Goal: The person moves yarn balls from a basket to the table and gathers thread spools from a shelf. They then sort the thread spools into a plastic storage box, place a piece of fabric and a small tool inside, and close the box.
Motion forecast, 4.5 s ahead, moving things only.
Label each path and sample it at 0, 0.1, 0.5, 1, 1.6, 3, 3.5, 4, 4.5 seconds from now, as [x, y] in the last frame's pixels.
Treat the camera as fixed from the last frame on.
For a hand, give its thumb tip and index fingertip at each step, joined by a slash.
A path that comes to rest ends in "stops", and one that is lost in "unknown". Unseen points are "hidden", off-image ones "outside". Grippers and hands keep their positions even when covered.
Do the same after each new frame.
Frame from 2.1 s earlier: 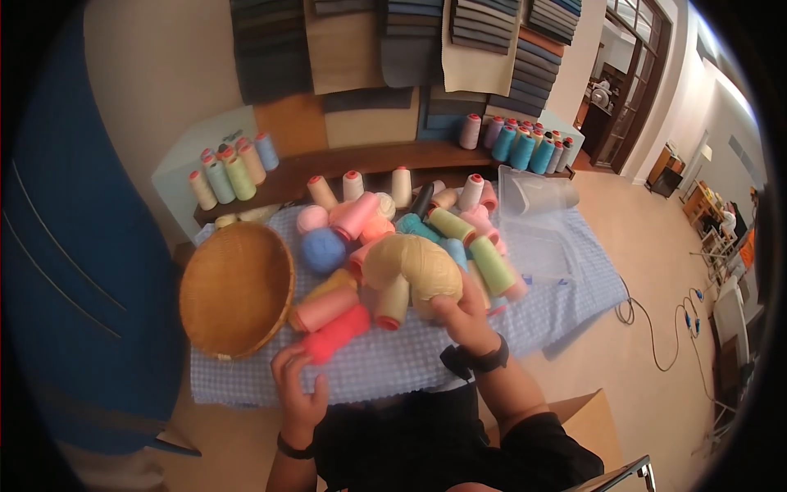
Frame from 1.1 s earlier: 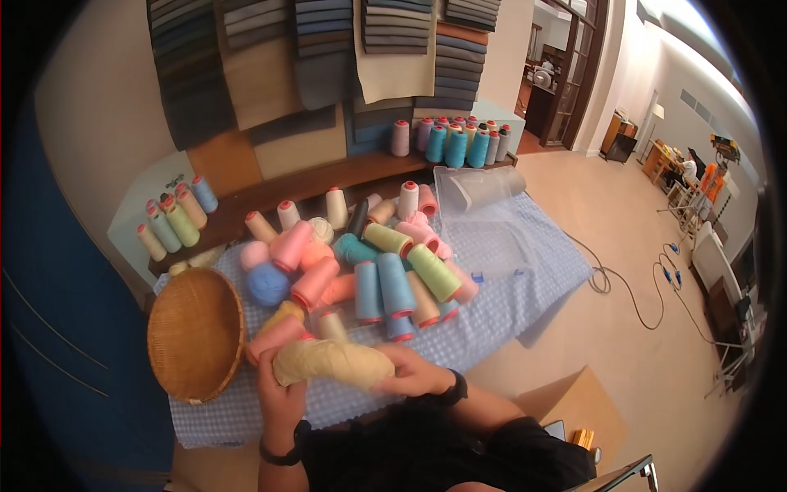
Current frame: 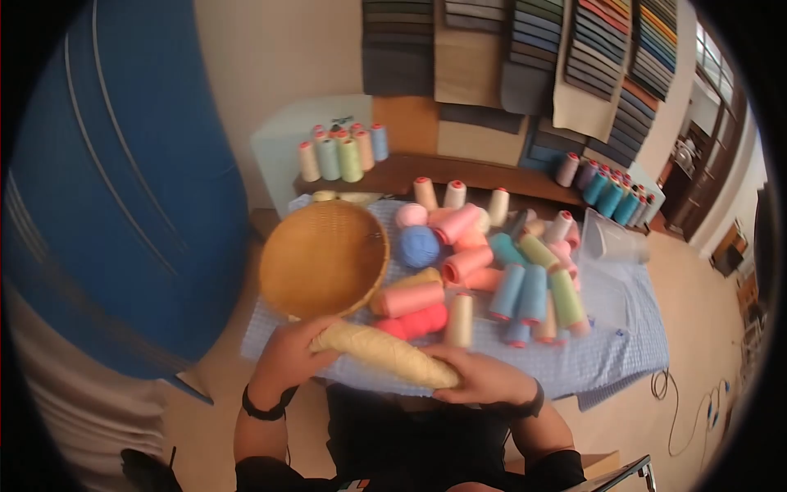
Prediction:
long cream yarn skein: [384, 351] [370, 336] [324, 270] [324, 290] [341, 287] stops
hot pink yarn skein: [413, 323] [413, 323] [413, 323] [413, 323] [413, 323] [422, 326] [425, 333] [407, 343] [361, 301]
left hand: [340, 352]/[340, 319] [324, 334]/[322, 303] [279, 274]/[287, 255] [287, 275]/[303, 264] [333, 318]/[337, 298] [405, 343]/[412, 317] [415, 350]/[415, 319] [398, 364]/[402, 326] [353, 323]/[347, 285]
right hand: [432, 393]/[420, 350] [420, 377]/[407, 334] [373, 276]/[357, 261] [356, 274]/[341, 271] [481, 276]/[479, 272] [479, 367]/[479, 361] stops

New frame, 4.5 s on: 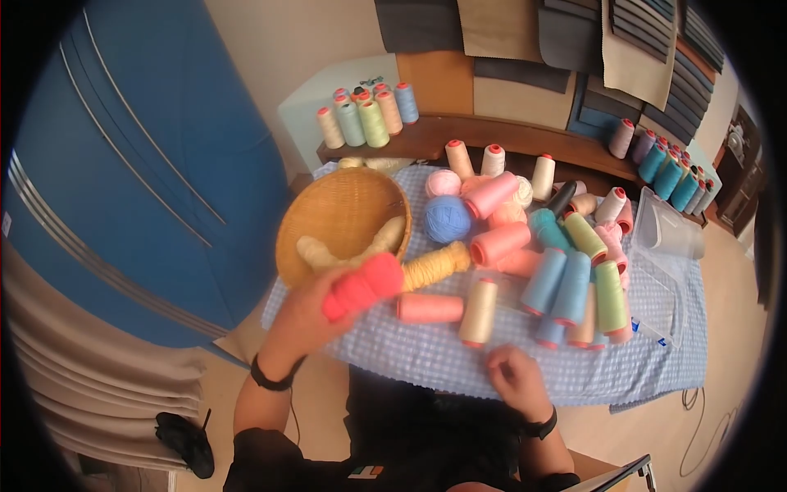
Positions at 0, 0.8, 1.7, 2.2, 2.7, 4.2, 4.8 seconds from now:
hot pink yarn skein: [364, 287] [345, 219] [347, 228] stops
yellow yarn skein: [432, 267] [432, 267] [443, 263] [440, 249] [346, 185] [336, 207] [336, 207]
pink thread spool: [500, 242] [500, 242] [500, 242] [500, 242] [500, 242] [490, 228] [437, 271]
left hand: [356, 310]/[350, 268] [342, 235]/[341, 208] [431, 284]/[446, 244] [429, 273]/[434, 234] [341, 204]/[340, 174] [485, 249]/[483, 214] [423, 287]/[430, 253]

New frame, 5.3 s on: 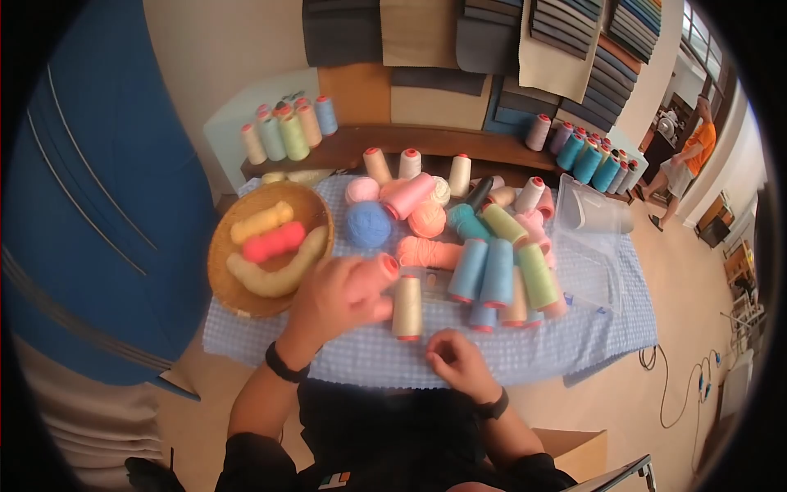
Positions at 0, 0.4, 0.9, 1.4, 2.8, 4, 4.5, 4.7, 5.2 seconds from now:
pink thread spool: [371, 277] [368, 257] [355, 261] [355, 274] stops
salmon yarn skein: [430, 253] [430, 253] [430, 253] [414, 255] [273, 176] [286, 207] stops
left hand: [372, 296]/[364, 262] [372, 276]/[361, 240] [364, 278]/[344, 237] [340, 327]/[337, 303] [330, 339]/[326, 334] stops
right hand: [428, 358]/[432, 345] [427, 359]/[430, 348] [434, 359]/[437, 343] [432, 279]/[434, 255] [271, 181]/[287, 154] [427, 191]/[433, 182] [428, 236]/[441, 215] [424, 230]/[434, 215] [424, 227]/[433, 198]

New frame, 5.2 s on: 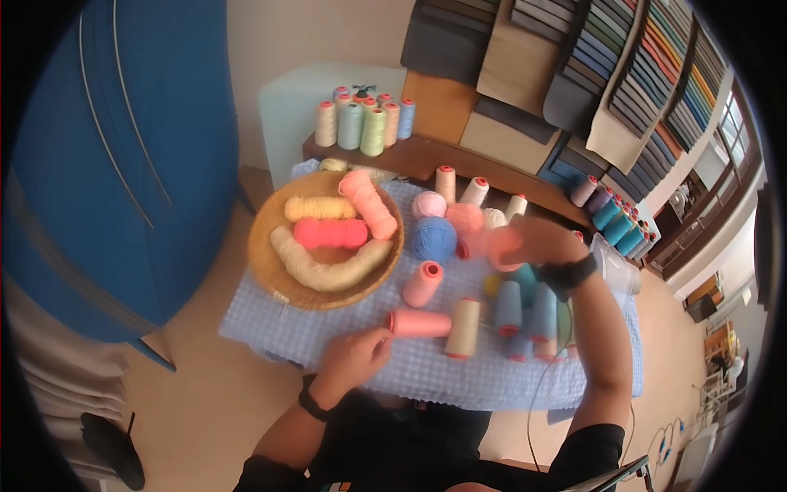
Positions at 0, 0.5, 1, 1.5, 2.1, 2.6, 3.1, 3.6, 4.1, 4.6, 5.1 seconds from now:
salmon yarn ball: [505, 248] [339, 232] [330, 251] stops
small white yarn ball: [493, 220] [493, 220] [493, 220] [493, 220] [492, 217] [429, 154] [308, 176] [318, 180] stops
salmon yarn ball: [464, 218] [464, 218] [464, 218] [464, 218] [464, 218] [464, 218] [464, 218] [464, 218] [464, 218] [459, 218] [472, 169]
right hand: [498, 258]/[504, 232] [349, 247]/[352, 210] [342, 259]/[341, 231] [502, 223]/[506, 203] [492, 224]/[491, 203] [432, 172]/[429, 136] [312, 192]/[312, 160] [326, 190]/[328, 156] [488, 199]/[494, 179] [458, 227]/[455, 220] [468, 183]/[479, 152]

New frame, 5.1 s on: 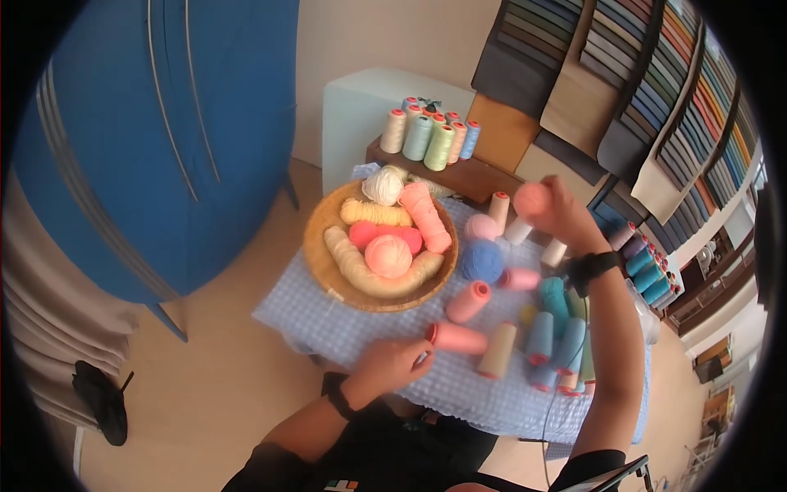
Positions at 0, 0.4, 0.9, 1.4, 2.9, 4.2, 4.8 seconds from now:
salmon yarn ball: [532, 200] [358, 196] [328, 219] stops
blue yarn ball: [481, 261] [481, 261] [481, 261] [481, 261] [333, 243] [544, 224] [538, 186]
left hand: [429, 358]/[426, 352] [428, 359]/[425, 354] [431, 359]/[428, 354] [430, 355]/[429, 350] [428, 358]/[426, 350] [559, 237]/[533, 183] [548, 195]/[515, 148]
right hand: [527, 214]/[540, 186] [365, 213]/[366, 175] [335, 231]/[338, 205] [507, 224]/[508, 208] [341, 273]/[332, 218] [550, 277]/[565, 208] [554, 261]/[548, 262]

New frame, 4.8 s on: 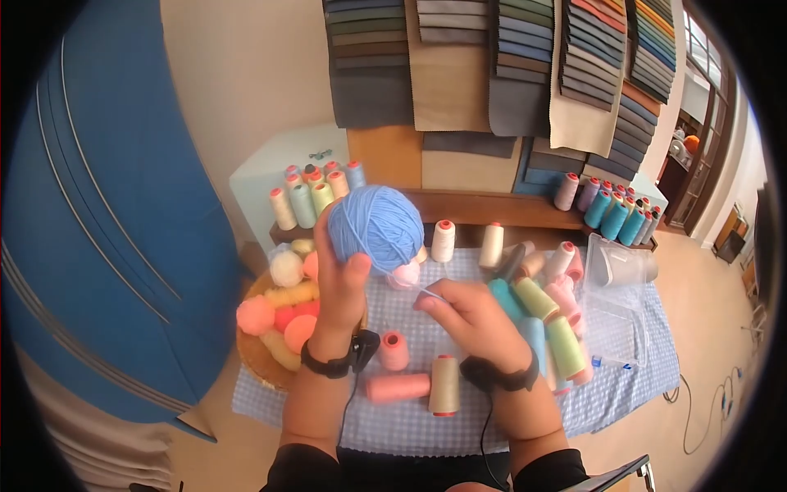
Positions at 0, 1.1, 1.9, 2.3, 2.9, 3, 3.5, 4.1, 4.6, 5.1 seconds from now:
blue yarn ball: [375, 229] [406, 314] [424, 300] [364, 357] [262, 346] [272, 346] [291, 350] [324, 356] stops
pale pink yarn ball: [403, 274] [403, 274] [403, 274] [403, 274] [403, 274] [403, 274] [403, 274] [406, 267] [400, 269] [352, 250]
left hand: [356, 252]/[339, 200] [393, 343]/[414, 262] [425, 342]/[420, 263] [368, 382]/[347, 305] [271, 363]/[255, 324] [277, 365]/[264, 324] [336, 344]/[327, 312] [418, 283]/[411, 251] [413, 286]/[409, 252] [368, 276]/[357, 223]
right hand: [422, 302]/[423, 302] [446, 299]/[446, 303] [468, 296]/[452, 266] [405, 359]/[383, 315] [439, 356]/[433, 333] [457, 342]/[449, 319] [467, 321]/[475, 325] [418, 341]/[428, 338] [407, 324]/[415, 313] [402, 311]/[410, 307]

